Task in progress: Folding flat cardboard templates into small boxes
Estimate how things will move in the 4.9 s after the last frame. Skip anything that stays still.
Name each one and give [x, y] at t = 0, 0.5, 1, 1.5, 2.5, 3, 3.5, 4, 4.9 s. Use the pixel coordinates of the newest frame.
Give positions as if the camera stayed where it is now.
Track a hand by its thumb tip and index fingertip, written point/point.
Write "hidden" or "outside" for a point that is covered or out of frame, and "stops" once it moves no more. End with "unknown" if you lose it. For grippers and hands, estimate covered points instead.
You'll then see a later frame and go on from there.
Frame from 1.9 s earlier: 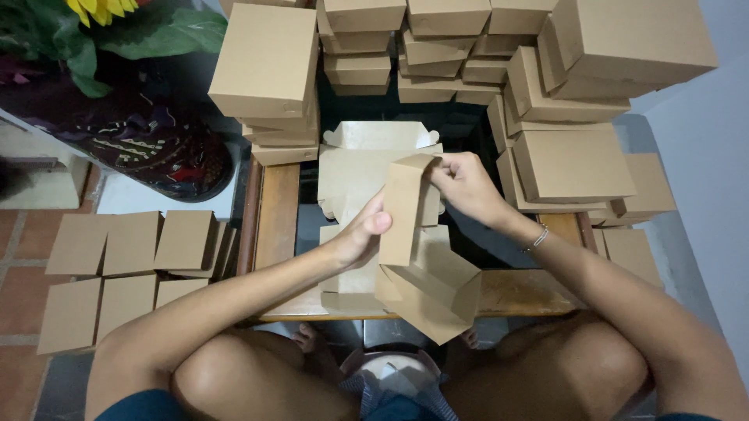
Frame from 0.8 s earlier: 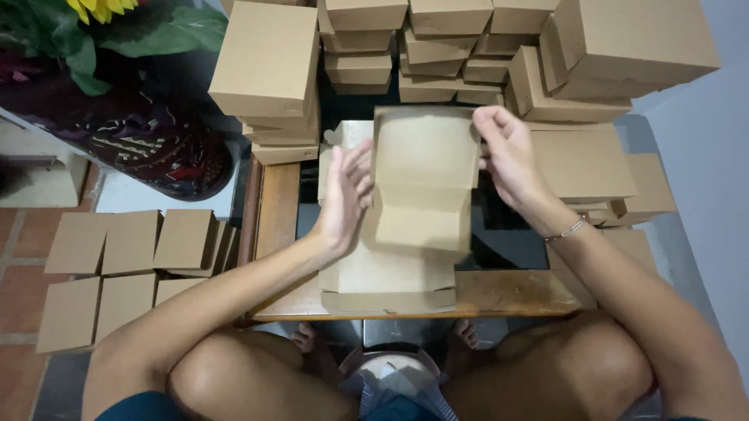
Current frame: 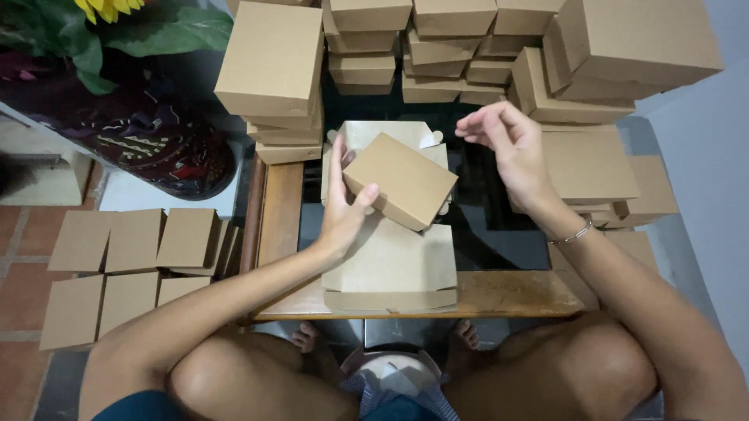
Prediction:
small brown cardboard box: [400, 180] [397, 180] [398, 169] [402, 170] [411, 207] [414, 198] [412, 202] [405, 210] [407, 214]
left hand: [380, 182]/[336, 132] [350, 154]/[337, 137] [412, 222]/[345, 117] [408, 198]/[360, 118] [414, 231]/[407, 178] [408, 215]/[415, 188] [387, 206]/[410, 173] [374, 155]/[381, 153] [385, 167]/[386, 157]
right hand: [490, 108]/[473, 123] [427, 244]/[407, 172] [438, 163]/[421, 144] [431, 186]/[415, 137] [438, 253]/[405, 141] [455, 230]/[424, 134] [447, 243]/[419, 140] [429, 256]/[408, 151] [432, 260]/[405, 156]

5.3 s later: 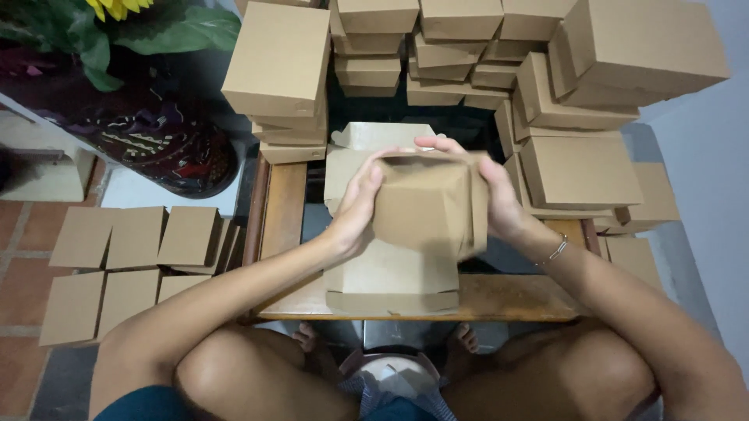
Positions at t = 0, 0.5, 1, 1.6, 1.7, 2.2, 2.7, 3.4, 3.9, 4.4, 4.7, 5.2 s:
small brown cardboard box: [427, 205] [403, 177] [414, 167] [416, 174] [417, 173] [414, 167] [413, 172] [422, 157] [425, 165] [415, 155] [415, 162] [411, 171]
left hand: [386, 156]/[405, 141] [391, 168]/[359, 128] [418, 194]/[391, 144] [420, 203]/[394, 173] [422, 202]/[402, 149] [421, 201]/[402, 159] [418, 209]/[402, 170] [406, 191]/[388, 157] [401, 191]/[389, 167] [415, 187]/[376, 130] [410, 188]/[394, 151] [403, 194]/[390, 156]
right hand: [482, 165]/[417, 144] [426, 194]/[446, 127] [441, 170]/[453, 114] [404, 196]/[405, 149] [415, 194]/[417, 145] [431, 175]/[445, 118] [389, 205]/[382, 154] [442, 166]/[454, 112] [388, 194]/[386, 145] [428, 173]/[452, 104] [428, 174]/[439, 121] [390, 205]/[409, 141]

